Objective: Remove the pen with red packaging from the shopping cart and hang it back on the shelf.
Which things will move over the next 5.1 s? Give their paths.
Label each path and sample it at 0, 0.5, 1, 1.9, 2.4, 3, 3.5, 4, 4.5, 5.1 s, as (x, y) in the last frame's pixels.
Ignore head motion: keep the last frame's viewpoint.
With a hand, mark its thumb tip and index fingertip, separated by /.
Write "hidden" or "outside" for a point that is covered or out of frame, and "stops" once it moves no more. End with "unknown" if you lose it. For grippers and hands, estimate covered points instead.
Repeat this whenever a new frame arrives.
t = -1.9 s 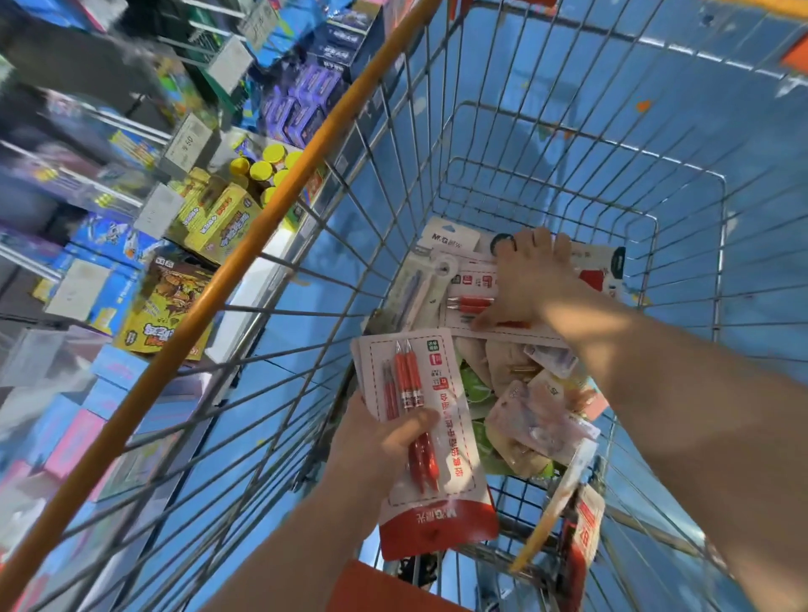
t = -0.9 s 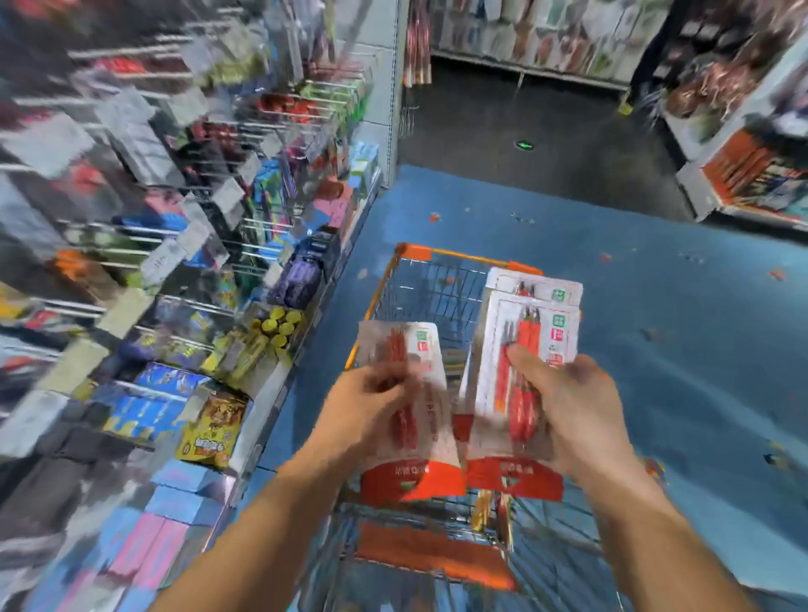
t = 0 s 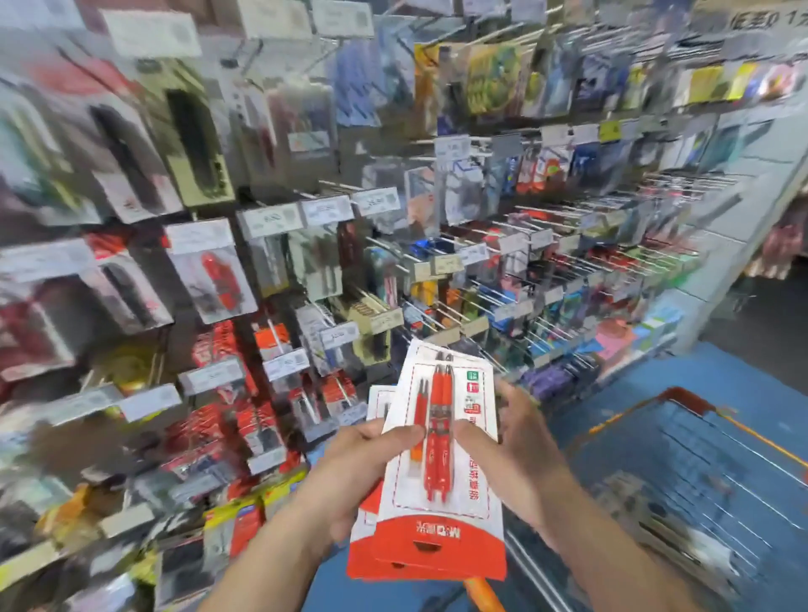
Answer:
red M&G pen pack: (436, 457) outside outside (117, 311) (131, 275) (171, 279) (156, 261) (116, 247) stops
red M&G pen pack: hidden hidden hidden (74, 342) (83, 338) (82, 335) (71, 336) (79, 341) (121, 334) (230, 312)
red M&G pen pack: (376, 435) hidden hidden (72, 422) (75, 415) (75, 410) (61, 415) (76, 419) (113, 404) (96, 391)
left hand: (426, 445)/(431, 451) (60, 440)/(111, 432) (8, 457)/(2, 462) (66, 352)/(87, 356) (72, 346)/(95, 349) (72, 343)/(96, 345) (58, 347)/(84, 348) (56, 343)/(86, 352) (101, 345)/(131, 355) (102, 351)/(116, 352)
right hand: (447, 423)/(463, 390) (7, 565)/outside outside (198, 288)/(192, 289) (211, 252)/(205, 249) (241, 267)/(240, 255) (214, 248)/(207, 245) (199, 299)/(201, 308) (171, 366)/(163, 359) (279, 286)/(285, 291)

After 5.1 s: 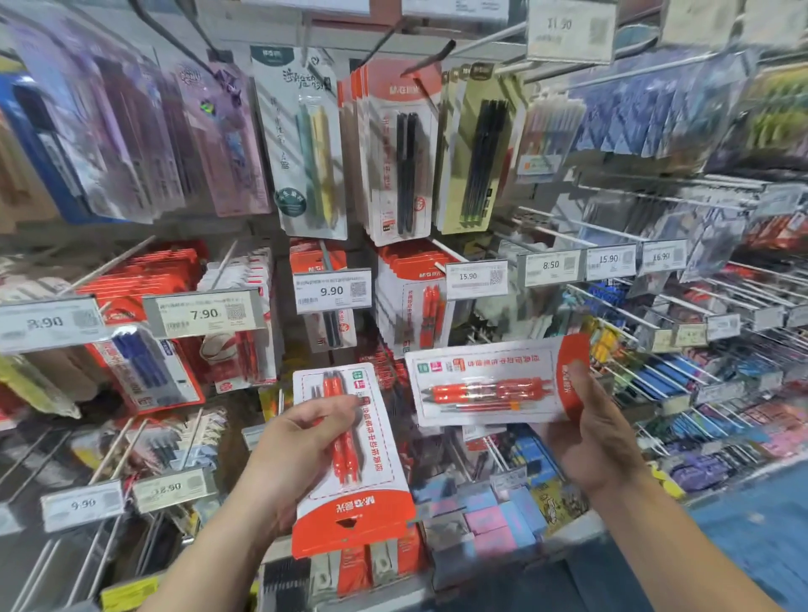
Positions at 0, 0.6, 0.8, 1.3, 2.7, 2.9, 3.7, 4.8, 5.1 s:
red M&G pen pack: (499, 382) (464, 391) (449, 362) (447, 346) hidden (421, 307) (426, 302) stops
red M&G pen pack: (347, 457) (350, 427) (355, 418) (351, 413) (333, 407) (333, 411) (375, 412) (442, 386) (467, 369)
left hand: (355, 406)/(363, 406) (352, 389)/(357, 387) (358, 384)/(359, 382) (345, 386)/(356, 382) (331, 387)/(342, 384) (325, 391)/(346, 382) (365, 378)/(338, 338) (371, 392)/(367, 376) (364, 394)/(363, 378)
right hand: (565, 359)/(540, 355) (476, 321)/(471, 323) (464, 301)/(459, 310) (461, 294)/(457, 285) unknown

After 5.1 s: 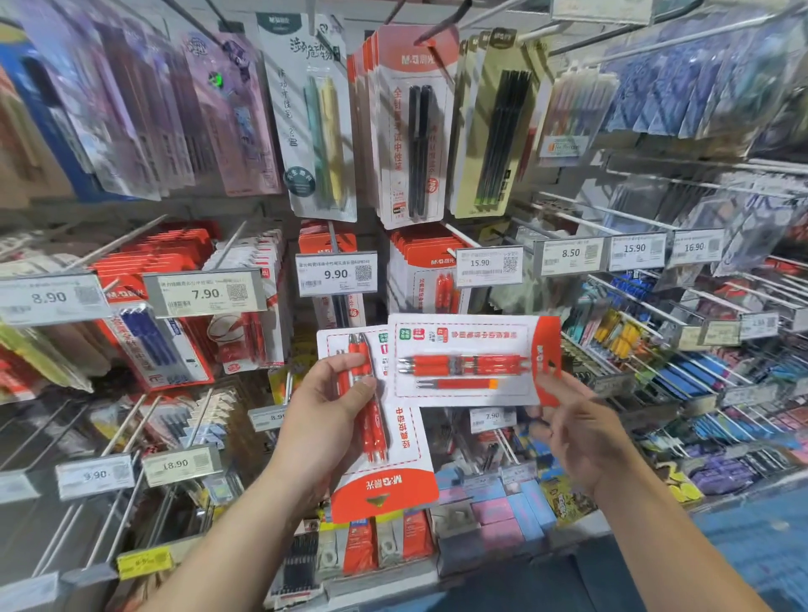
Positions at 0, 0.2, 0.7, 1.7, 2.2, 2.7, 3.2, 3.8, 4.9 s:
red M&G pen pack: (473, 361) (516, 397) (474, 358) (450, 313) (442, 304) (433, 295) (451, 272) stops
red M&G pen pack: (375, 423) (364, 422) (363, 420) (353, 413) (337, 413) (347, 412) (407, 404) (448, 368) (470, 360)
left hand: (368, 381)/(368, 365) (358, 383)/(357, 365) (350, 381)/(351, 364) (345, 377)/(346, 357) (328, 379)/(328, 361) (336, 377)/(337, 358) (391, 369)/(391, 351) (413, 339)/(356, 309) (466, 303)/(466, 300)
right hand: (526, 382)/(516, 370) (559, 348)/(539, 343) (481, 304)/(475, 304) (469, 284)/(461, 276) unknown

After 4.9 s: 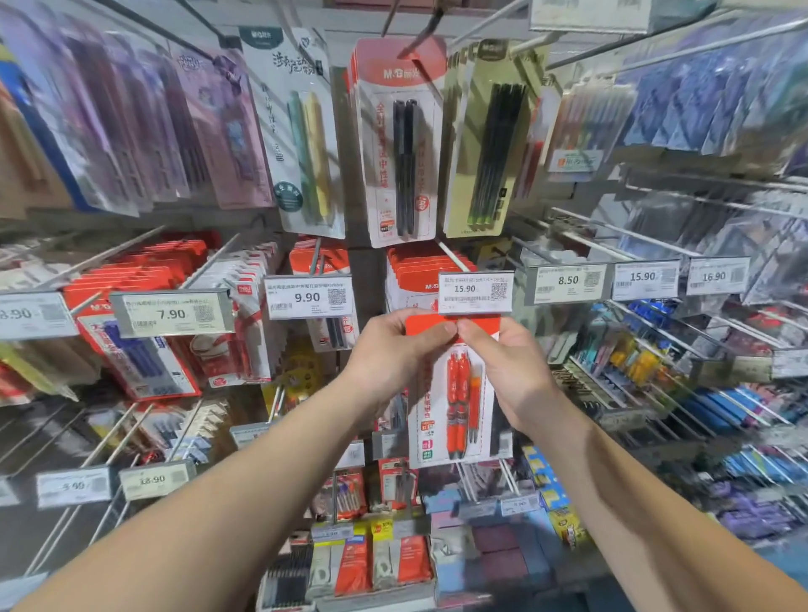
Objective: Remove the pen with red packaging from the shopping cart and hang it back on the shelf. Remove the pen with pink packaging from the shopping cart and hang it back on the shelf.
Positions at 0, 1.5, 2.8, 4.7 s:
red M&G pen pack: (454, 391) (433, 330) hidden hidden
left hand: (451, 330)/(452, 326) (396, 347)/(387, 345) outside outside
right hand: (458, 325)/(454, 315) (482, 312)/(486, 308) unknown

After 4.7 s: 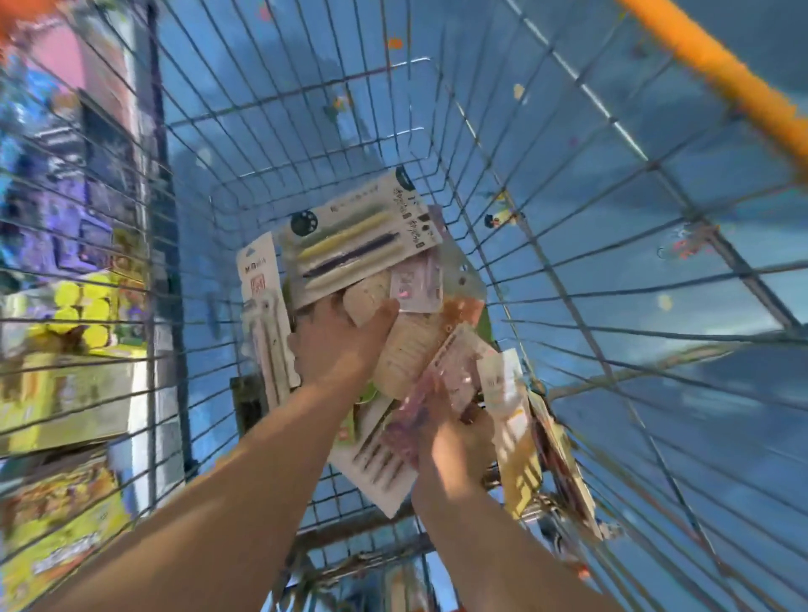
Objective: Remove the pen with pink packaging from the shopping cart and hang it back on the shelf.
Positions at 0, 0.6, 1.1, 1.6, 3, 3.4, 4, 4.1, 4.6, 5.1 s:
pink pen pack: (436, 394) (443, 379) (430, 443) (454, 502) hidden hidden hidden hidden hidden hidden
bunch of pastel orange-and-blue pen packs: (407, 334) (394, 339) (382, 402) (406, 426) hidden hidden hidden hidden hidden hidden
left hand: (396, 293)/(342, 299) (398, 323)/(390, 317) (379, 392)/(406, 384) (416, 460)/(401, 453) unknown
right hand: (435, 369)/(443, 399) (463, 325)/(461, 337) (428, 400)/(420, 396) (419, 456)/(439, 420) unknown

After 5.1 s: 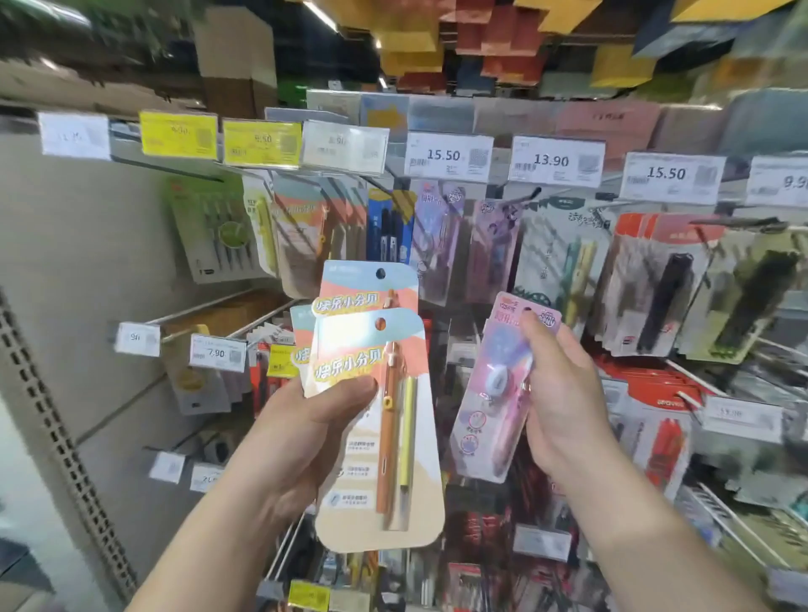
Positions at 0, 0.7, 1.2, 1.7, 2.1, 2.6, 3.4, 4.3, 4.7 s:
pink pen pack: (502, 389) (495, 268) (511, 274) (510, 269) (506, 258) (503, 260) (493, 283) (432, 260) (433, 263)
bunch of pastel orange-and-blue pen packs: (372, 408) (338, 370) (335, 376) (355, 373) (365, 368) (345, 368) (356, 386) (314, 387) (313, 379)
left hand: (376, 391)/(379, 379) (340, 353)/(345, 347) (338, 358)/(345, 351) (360, 354)/(368, 347) (367, 349)/(375, 339) (349, 349)/(359, 341) (358, 370)/(368, 358) (314, 376)/(333, 361) (315, 367)/(333, 352)
right hand: (519, 313)/(507, 314) (528, 189)/(530, 201) (541, 193)/(536, 194) (511, 240)/(526, 252) (518, 251)/(534, 233) (508, 236)/(534, 236) (489, 216)/(490, 208) (443, 192)/(447, 171) (449, 196)/(445, 185)

